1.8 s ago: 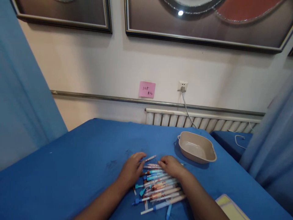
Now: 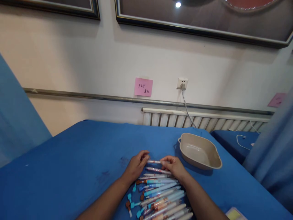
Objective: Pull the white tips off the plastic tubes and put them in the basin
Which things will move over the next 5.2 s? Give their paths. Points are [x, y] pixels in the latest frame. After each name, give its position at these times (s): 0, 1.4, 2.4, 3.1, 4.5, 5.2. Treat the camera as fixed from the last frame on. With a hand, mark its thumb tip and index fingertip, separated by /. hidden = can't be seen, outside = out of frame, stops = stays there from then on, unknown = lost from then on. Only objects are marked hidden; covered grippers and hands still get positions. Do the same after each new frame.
pink patterned pen: [155, 162] [156, 161] [154, 161] [141, 150] [150, 161] [151, 160]
left hand: [150, 159]/[150, 156] [152, 161]/[153, 162] [153, 163]/[153, 161] [142, 151]/[142, 154] [148, 162]/[149, 162] [154, 168]/[154, 171]
right hand: [161, 162]/[160, 163] [162, 161]/[162, 162] [162, 160]/[162, 162] [164, 157]/[165, 158] [168, 163]/[165, 160] [164, 168]/[164, 170]

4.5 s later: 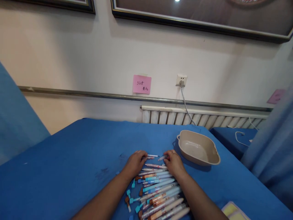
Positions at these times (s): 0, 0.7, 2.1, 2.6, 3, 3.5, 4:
pink patterned pen: [156, 166] [156, 165] [153, 158] [155, 159] [154, 158] [155, 158] [144, 158]
left hand: [146, 159]/[148, 159] [152, 165]/[152, 168] [151, 160]/[152, 155] [151, 161]/[154, 158] [152, 161]/[152, 157] [152, 162]/[155, 160] [147, 156]/[144, 163]
right hand: [167, 160]/[164, 157] [162, 165]/[162, 167] [161, 155]/[163, 160] [162, 154]/[164, 162] [162, 154]/[164, 162] [162, 154]/[164, 163] [167, 152]/[168, 156]

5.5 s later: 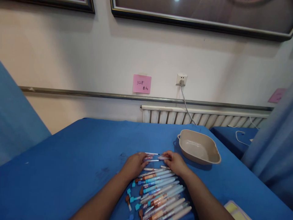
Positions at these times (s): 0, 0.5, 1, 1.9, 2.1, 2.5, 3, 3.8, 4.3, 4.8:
pink patterned pen: [147, 159] [152, 163] [152, 154] hidden hidden hidden hidden hidden hidden hidden
pink patterned pen: [165, 167] [165, 167] [165, 167] [156, 160] [155, 155] [156, 156] [154, 155] [154, 155] [147, 158] [150, 157]
thin white pen refill: [153, 161] [154, 157] [153, 155] hidden hidden hidden hidden hidden hidden hidden
left hand: [147, 163]/[149, 159] [148, 162]/[149, 161] [146, 155]/[147, 155] [154, 161]/[157, 159] [151, 157]/[153, 156] [150, 155]/[152, 155] [152, 157]/[152, 152] [147, 155]/[148, 156] [152, 161]/[153, 159] [148, 157]/[149, 159]
right hand: [165, 161]/[162, 157] [166, 161]/[163, 160] [166, 155]/[165, 154] [162, 161]/[160, 161] [163, 154]/[165, 161] [162, 153]/[164, 157] [162, 152]/[166, 158] [167, 150]/[169, 156] [162, 153]/[163, 158] [171, 151]/[171, 155]

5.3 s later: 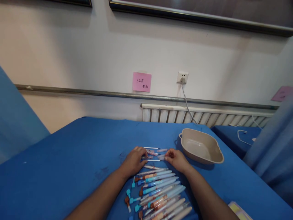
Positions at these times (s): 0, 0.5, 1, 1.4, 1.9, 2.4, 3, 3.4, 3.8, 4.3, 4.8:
pink patterned pen: [153, 167] [153, 167] [156, 162] [156, 158] stops
left hand: [146, 161]/[147, 158] [147, 157]/[147, 156] [149, 161]/[149, 162] [151, 157]/[153, 154] [151, 157]/[154, 155] [153, 164]/[156, 154] [151, 157]/[150, 162] [151, 157]/[153, 158] [153, 160]/[154, 161] [153, 161]/[152, 165] [154, 161]/[153, 158]
right hand: [166, 158]/[166, 158] [166, 155]/[166, 154] [162, 166]/[161, 161] [159, 157]/[161, 161] [160, 158]/[162, 161] [160, 157]/[162, 161] [159, 159]/[161, 160] [159, 158]/[161, 160] [160, 156]/[162, 160] [160, 159]/[161, 160] [160, 159]/[161, 159]

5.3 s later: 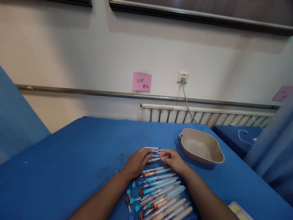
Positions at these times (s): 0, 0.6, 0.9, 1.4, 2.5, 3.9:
pink patterned pen: [154, 159] [148, 156] [151, 159] [151, 155] hidden hidden
white patterned pen: [154, 169] [154, 169] [154, 169] [154, 169] [151, 171] [155, 157]
left hand: [152, 158]/[154, 155] [149, 156]/[149, 158] [151, 159]/[151, 160] [148, 158]/[148, 159] [147, 155]/[149, 155] [152, 160]/[155, 155]
right hand: [159, 158]/[161, 159] [165, 157]/[166, 156] [161, 158]/[161, 157] [165, 159]/[164, 157] [159, 175]/[157, 170] [161, 157]/[164, 162]

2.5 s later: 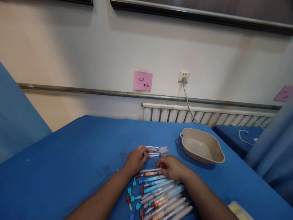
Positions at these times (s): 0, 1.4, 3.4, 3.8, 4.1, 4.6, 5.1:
white patterned pen: [152, 170] [155, 156] [155, 161] [150, 156] [153, 156] hidden hidden
left hand: [147, 154]/[149, 153] [152, 159]/[155, 154] [151, 162]/[150, 162] [150, 160]/[151, 157] [150, 161]/[151, 159] [148, 158]/[152, 155] [149, 155]/[150, 155]
right hand: [159, 174]/[158, 169] [162, 156]/[165, 161] [163, 161]/[163, 161] [167, 160]/[164, 156] [167, 155]/[166, 154] [160, 176]/[159, 172] [159, 174]/[158, 169]

